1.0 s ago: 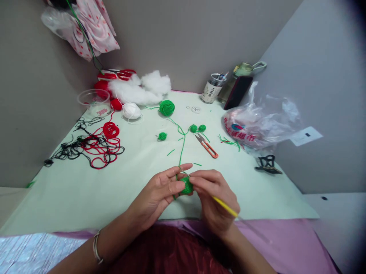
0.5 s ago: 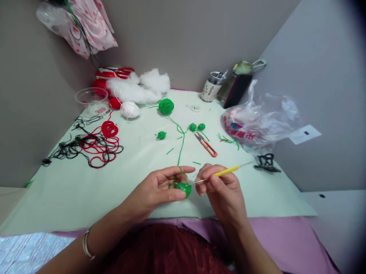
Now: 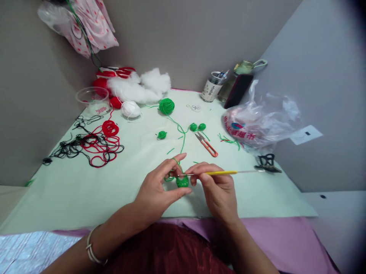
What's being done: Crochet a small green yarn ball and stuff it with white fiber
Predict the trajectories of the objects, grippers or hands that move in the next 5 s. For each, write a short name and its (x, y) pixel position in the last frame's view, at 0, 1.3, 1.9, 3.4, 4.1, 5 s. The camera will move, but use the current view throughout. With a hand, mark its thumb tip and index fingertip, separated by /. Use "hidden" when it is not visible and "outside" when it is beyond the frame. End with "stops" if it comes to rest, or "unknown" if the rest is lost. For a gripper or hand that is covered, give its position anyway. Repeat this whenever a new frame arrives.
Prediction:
yellow-handled crochet hook: (222, 173) (203, 230) (225, 181) (218, 185) (222, 178) (226, 177)
small green crochet piece: (182, 182) (182, 185) (176, 190) (178, 190) (176, 188) (182, 184)
left hand: (191, 190)/(189, 159) (181, 176)/(187, 163) (183, 198)/(189, 167) (190, 203)/(189, 162) (185, 198)/(191, 168) (189, 195)/(186, 164)
right hand: (199, 173)/(193, 174) (189, 193)/(175, 191) (201, 182)/(194, 186) (192, 184)/(185, 184) (198, 181)/(190, 186) (204, 177)/(198, 178)

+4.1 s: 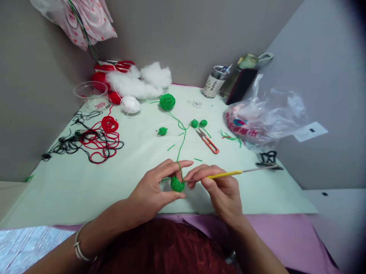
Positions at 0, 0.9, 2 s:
left hand: (186, 194)/(193, 164) (190, 191)/(187, 160) (184, 188)/(187, 164)
right hand: (200, 178)/(192, 182) (207, 174)/(200, 174) (201, 176)/(193, 180)

